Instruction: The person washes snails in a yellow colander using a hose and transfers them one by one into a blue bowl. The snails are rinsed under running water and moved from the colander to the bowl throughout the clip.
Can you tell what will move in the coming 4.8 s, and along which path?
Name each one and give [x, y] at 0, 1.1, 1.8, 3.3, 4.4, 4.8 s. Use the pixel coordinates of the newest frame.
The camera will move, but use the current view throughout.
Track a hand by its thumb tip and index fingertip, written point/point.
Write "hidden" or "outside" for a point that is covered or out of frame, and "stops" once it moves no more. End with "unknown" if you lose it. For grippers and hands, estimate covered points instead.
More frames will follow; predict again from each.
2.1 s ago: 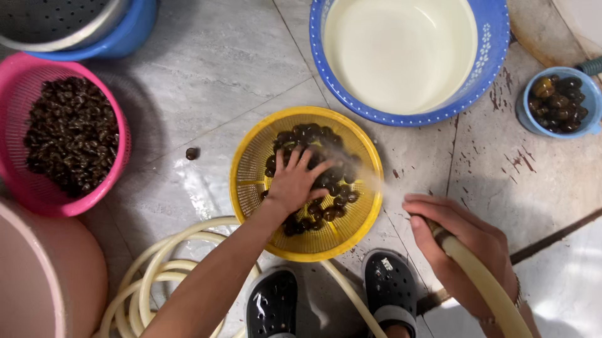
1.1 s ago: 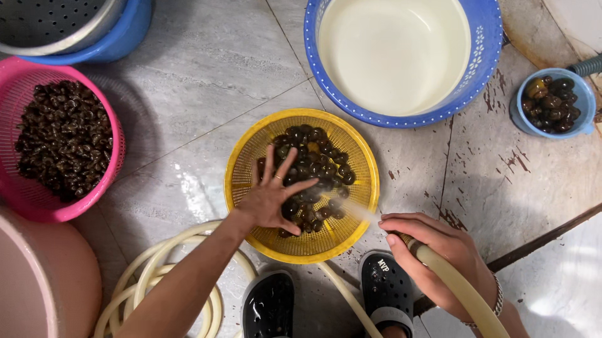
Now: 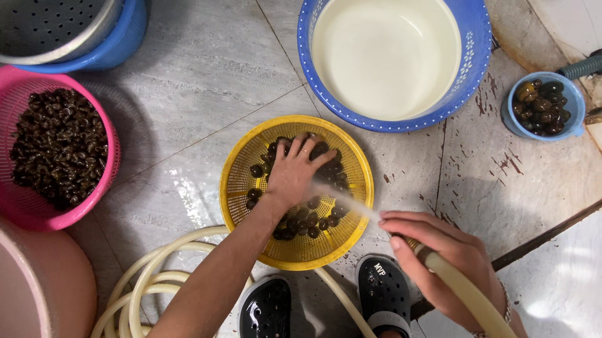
cream water hose: [455, 280] [453, 277] [451, 287] [442, 283] [452, 286] [433, 292]
left hand: [331, 188]/[333, 153] [340, 217]/[327, 191] [311, 170]/[320, 189] [345, 213]/[347, 165] [326, 202]/[308, 159] [349, 224]/[355, 186]
right hand: [394, 239]/[379, 227] [391, 237]/[380, 222] [387, 248]/[372, 235] [379, 243]/[369, 228] [401, 233]/[393, 226] [373, 246]/[366, 233]

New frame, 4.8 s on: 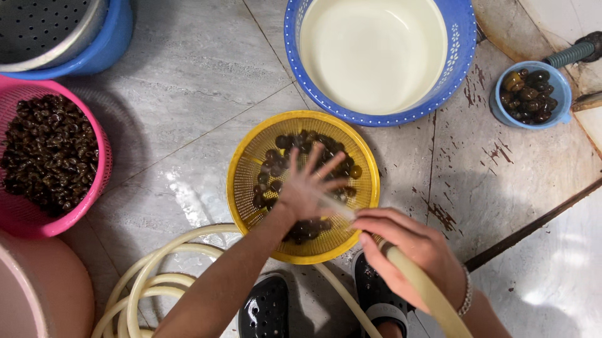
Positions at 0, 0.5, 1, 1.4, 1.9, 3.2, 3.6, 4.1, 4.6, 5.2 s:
cream water hose: [420, 280] [419, 282] [419, 287] [427, 276] [411, 276] [412, 290] [391, 288] [376, 290] [373, 293] [373, 296]
yellow colander: [303, 187] [303, 187] [303, 187] [303, 187] [289, 179] [251, 160] [265, 195] stops
left hand: [341, 218]/[346, 181] [326, 218]/[319, 192] [306, 208]/[319, 175] [358, 201]/[350, 167] [376, 213]/[374, 173] [286, 163]/[263, 124] [299, 206]/[285, 195] [264, 178]/[276, 174] [262, 182]/[276, 174] [256, 182]/[278, 176]
right hand: [361, 238]/[353, 225] [366, 240]/[358, 231] [364, 247]/[353, 233] [376, 239]/[365, 226] [362, 239]/[353, 221] [366, 255]/[353, 239] [352, 264]/[339, 245] [336, 263]/[324, 249] [330, 266]/[315, 257] [333, 268]/[319, 257]

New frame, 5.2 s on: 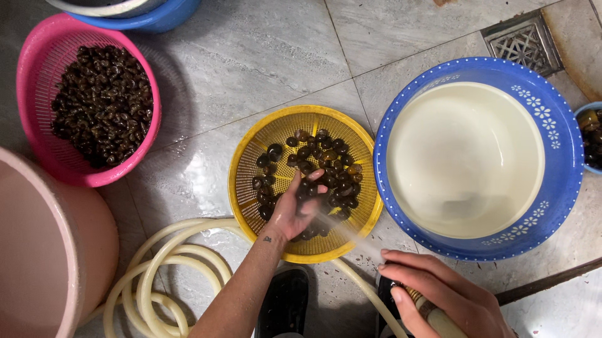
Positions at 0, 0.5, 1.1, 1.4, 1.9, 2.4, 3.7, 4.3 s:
cream water hose: [442, 321] [449, 322] [438, 329] [455, 325] [454, 325] [456, 324] [461, 325] [444, 323]
handful of dark snails: [307, 191] [301, 195] [309, 194] [304, 188] [309, 193] [312, 197] [318, 195] [335, 182]
left hand: [298, 173]/[319, 171] [298, 171]/[314, 178] [304, 172]/[315, 179] [299, 171]/[315, 177] [306, 174]/[311, 181] [312, 176]/[322, 177] [311, 178]/[322, 181] [334, 163]/[348, 164]

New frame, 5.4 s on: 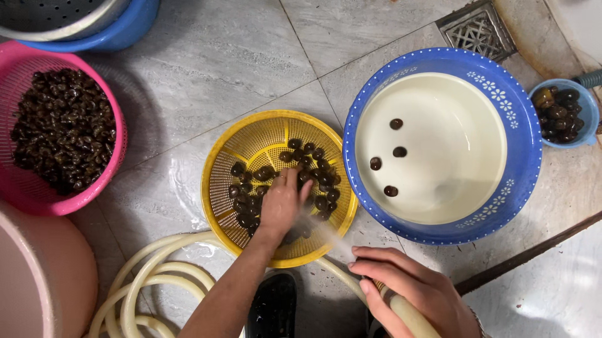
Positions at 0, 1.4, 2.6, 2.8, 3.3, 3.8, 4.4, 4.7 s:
cream water hose: [410, 315] [423, 317] [417, 318] [419, 315] [418, 319] [421, 321] [429, 321] [419, 322]
handful of dark snails: hidden [270, 172] [282, 199] [285, 202] [290, 196] [293, 200] [295, 201] [319, 186]
left hand: [314, 181]/[300, 167] [275, 160]/[275, 159] [278, 181]/[287, 181] [292, 187]/[295, 176] [286, 182]/[294, 178] [292, 183]/[300, 185] [292, 182]/[302, 177] [302, 169]/[312, 161]

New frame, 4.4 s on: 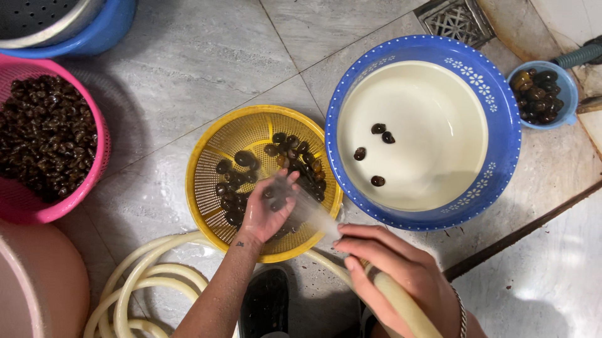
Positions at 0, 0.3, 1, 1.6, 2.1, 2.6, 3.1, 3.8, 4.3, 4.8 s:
cream water hose: [403, 302] [393, 304] [390, 303] [396, 302] [399, 299] [398, 302] [394, 305] [400, 300] stops
handful of dark snails: [276, 195] [295, 178] [407, 145] stops
handful of dark snails: hidden hidden hidden [283, 188] [279, 191] [274, 191] [272, 195] [267, 194] [272, 194] [273, 191]
left hand: [275, 178]/[285, 172] [282, 163]/[293, 155] [328, 186]/[314, 165] [268, 165]/[285, 159] [264, 171]/[280, 164] [262, 171]/[282, 168] [271, 176]/[281, 165] [265, 174]/[279, 170] stops
right hand: [348, 261]/[332, 246] [347, 261]/[337, 248] [341, 267]/[332, 252] [344, 268]/[330, 256] [349, 264]/[332, 252] [347, 268]/[330, 255] [345, 271]/[327, 260] [351, 263]/[333, 252] stops

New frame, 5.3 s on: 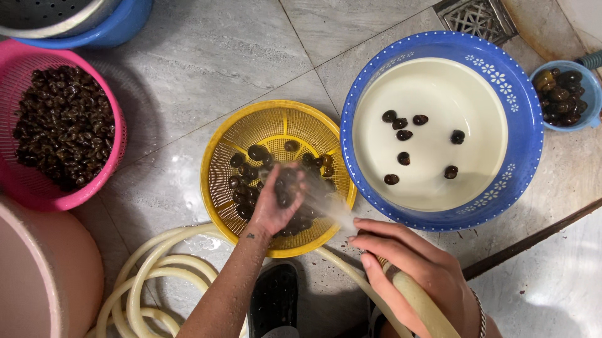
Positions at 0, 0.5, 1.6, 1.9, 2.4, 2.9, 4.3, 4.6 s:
cream water hose: [420, 300] [419, 301] [402, 294] [400, 293] [409, 292] [413, 299] [412, 302] [421, 301]
handful of dark snails: [286, 188] [287, 188] [419, 151] stops
handful of dark snails: hidden hidden hidden hidden [319, 184] [292, 193] [291, 187] [294, 192]
left hand: [277, 165]/[297, 165] [283, 168]/[296, 167] [375, 143]/[384, 125] [332, 172]/[314, 142] [319, 199]/[322, 178] [285, 171]/[299, 168] [279, 167]/[298, 176] [289, 177]/[296, 176]

